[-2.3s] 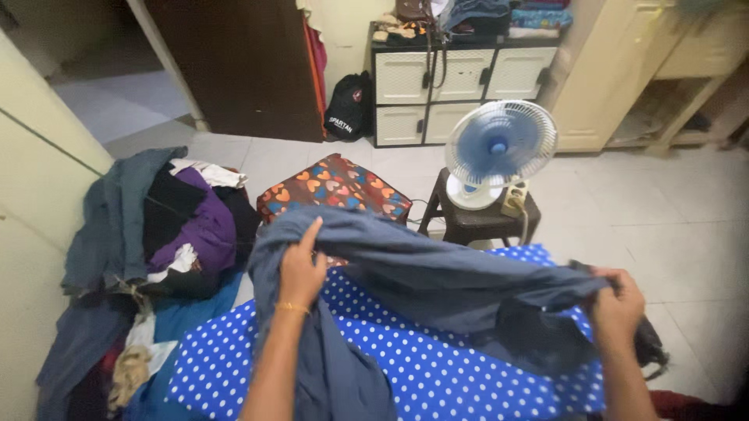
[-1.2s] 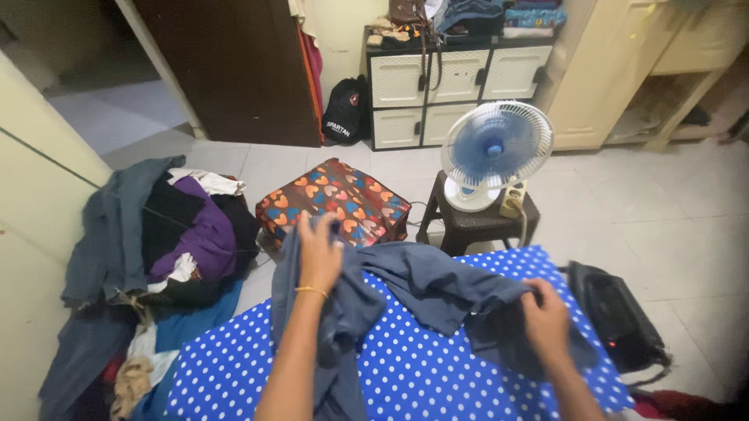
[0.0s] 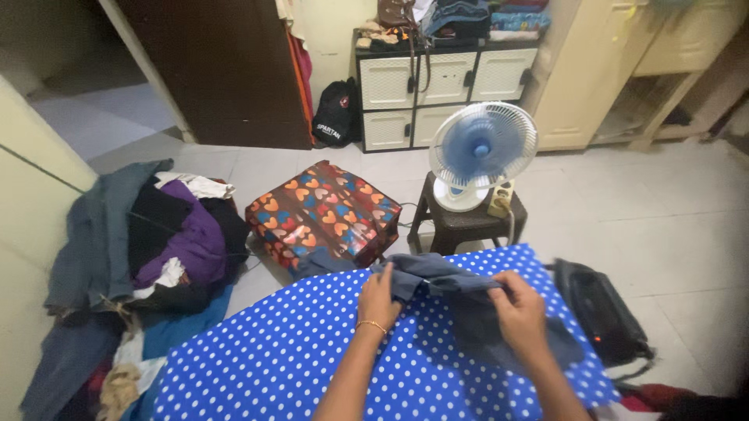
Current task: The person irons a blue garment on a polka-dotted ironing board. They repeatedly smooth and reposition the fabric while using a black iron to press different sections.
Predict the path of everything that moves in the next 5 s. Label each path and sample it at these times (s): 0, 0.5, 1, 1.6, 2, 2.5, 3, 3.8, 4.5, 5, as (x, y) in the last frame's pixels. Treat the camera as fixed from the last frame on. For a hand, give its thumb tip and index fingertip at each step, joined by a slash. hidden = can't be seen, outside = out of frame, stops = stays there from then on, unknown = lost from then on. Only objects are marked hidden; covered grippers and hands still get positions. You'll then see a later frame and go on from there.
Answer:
gray-blue long-sleeved garment: (459, 295) (440, 239) (405, 273) (405, 317) (388, 241) (421, 237) (380, 343) (388, 351) (390, 354) (394, 352)
left hand: (397, 307)/(389, 267) (342, 224)/(343, 216) (295, 292)/(292, 288) (288, 379)/(282, 363) (298, 228)/(318, 223) (283, 260)/(287, 238) (292, 386)/(281, 379) (272, 417)/(263, 409) (251, 361)/(246, 348) (278, 386)/(262, 367)
right hand: (493, 287)/(490, 284) (495, 218)/(500, 214) (500, 271)/(502, 261) (499, 330)/(488, 307) (467, 198)/(438, 210) (533, 203)/(519, 203) (611, 363)/(610, 342) (517, 328)/(524, 318) (516, 338)/(503, 315) (513, 328)/(501, 309)

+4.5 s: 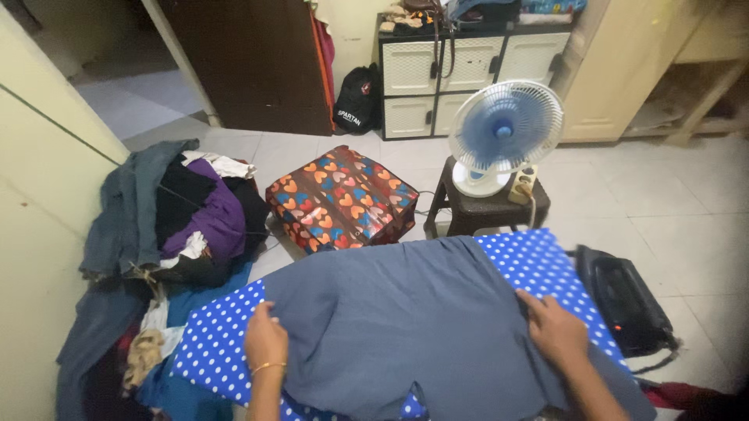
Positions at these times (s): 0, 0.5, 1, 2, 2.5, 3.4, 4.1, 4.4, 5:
gray-blue long-sleeved garment: (404, 322) (409, 318) (411, 312) (394, 310) (395, 307) (399, 305) (391, 304) stops
black clothes iron: (621, 297) (621, 297) (621, 297) (621, 297) (621, 297) (621, 297) (609, 283) (615, 271) (444, 327)
left hand: (273, 317)/(268, 305) (297, 342)/(283, 323) (342, 318)/(339, 288) (303, 248)/(303, 253) (347, 279)/(336, 254) (416, 360)/(401, 345) (455, 372)/(445, 322) (456, 372)/(443, 326) (420, 374)/(406, 371)
right hand: (531, 315)/(519, 292) (530, 305)/(518, 286) (503, 290)/(490, 270) (473, 233)/(471, 225) (446, 259)/(453, 238) (464, 356)/(459, 323) (621, 278)/(636, 271) (626, 261)/(636, 257) (443, 318)/(459, 308)

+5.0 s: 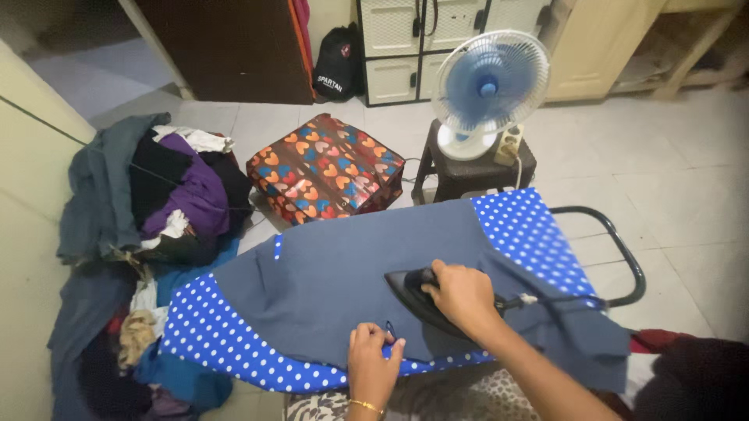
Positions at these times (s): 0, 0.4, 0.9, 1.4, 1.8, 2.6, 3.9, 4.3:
black clothes iron: (426, 297) (417, 294) (406, 320) (411, 289) (408, 244) (448, 231) (369, 229) (354, 277)
left hand: (402, 344)/(389, 342) (399, 339)/(390, 339) (402, 352)/(394, 349) (390, 319)/(366, 288) (404, 327)/(387, 287) (377, 331)/(350, 300) (280, 324)/(255, 307) (270, 330)/(247, 315)
right hand: (424, 288)/(440, 277) (412, 282)/(430, 277) (407, 313)/(427, 312) (410, 275)/(428, 275) (400, 230)/(417, 226) (436, 220)/(451, 208) (351, 215)/(367, 208) (336, 271)/(350, 254)

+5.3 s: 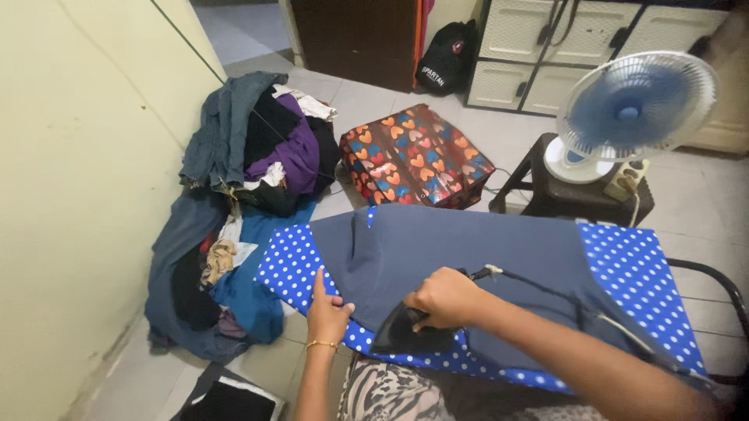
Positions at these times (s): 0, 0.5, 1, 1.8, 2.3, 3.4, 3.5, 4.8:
black clothes iron: (412, 327) (406, 299) (436, 240) (456, 312) (492, 286) (507, 275) (505, 280) (501, 294)
left hand: (351, 309)/(317, 270) (351, 308)/(316, 270) (352, 311)/(327, 273) (346, 309)/(333, 276) (399, 296)/(387, 270) (473, 342)/(461, 323) (471, 350)/(462, 328) (477, 352)/(468, 336)
right hand: (418, 335)/(421, 308) (405, 297)/(420, 281) (425, 226)/(441, 219) (452, 308)/(474, 297) (489, 271)/(513, 271) (502, 258)/(524, 260) (499, 265)/(520, 264) (493, 282)/(517, 279)

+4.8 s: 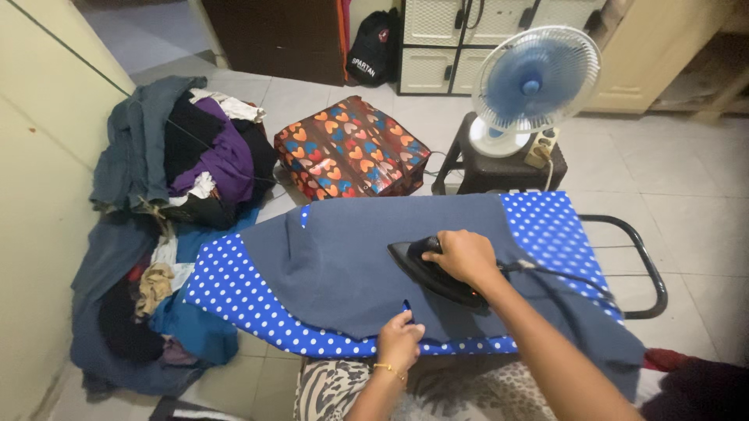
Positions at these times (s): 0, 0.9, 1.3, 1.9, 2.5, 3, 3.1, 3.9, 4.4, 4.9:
gray-blue long-sleeved garment: (389, 271) (389, 271) (389, 271) (389, 271) (389, 271) (389, 271) (389, 271) (409, 274) (405, 296) (403, 280)
black clothes iron: (433, 269) (408, 261) (349, 228) (465, 215) (626, 245) (628, 253) (634, 264) stops
left hand: (422, 326)/(414, 313) (353, 312)/(329, 281) (358, 299)/(331, 269) (448, 267)/(432, 233) (493, 276)/(485, 241) (416, 240)/(406, 212) (366, 230)/(354, 207) (306, 280)/(301, 251) (298, 370)/(310, 358) (307, 252)/(304, 249)
right hand: (423, 258)/(445, 252) (399, 253)/(418, 242) (338, 215)/(356, 204) (459, 198)/(480, 195) (630, 215)/(652, 223) (616, 229)/(647, 224) (581, 229)/(602, 220) (528, 267)/(512, 257) (547, 337)/(538, 336) (500, 227)/(505, 237)

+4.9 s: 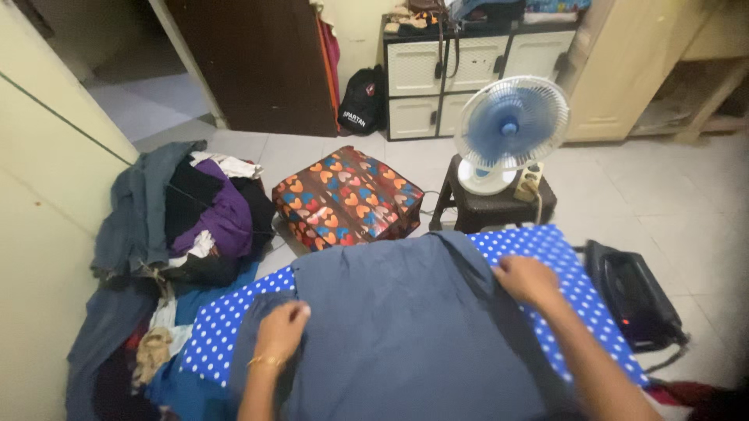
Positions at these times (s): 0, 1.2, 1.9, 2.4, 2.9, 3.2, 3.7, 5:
gray-blue long-sleeved garment: (404, 330) (406, 307) (410, 327) (414, 337) (401, 324) stops
black clothes iron: (632, 292) (632, 292) (632, 292) (632, 292) (632, 292) (632, 292) (619, 259) (441, 266)
left hand: (306, 309)/(303, 306) (313, 257)/(303, 248) (312, 369)/(314, 347) (322, 420)/(323, 393) (471, 386)/(465, 342) (504, 396)/(506, 351) outside/(541, 405) (437, 383)/(414, 336)
right hand: (494, 269)/(501, 278) (502, 240)/(513, 246) (535, 332)/(522, 310) (550, 417)/(548, 365) (514, 364)/(521, 324) (579, 308)/(603, 281) (631, 259)/(631, 238) (429, 257)/(448, 249)

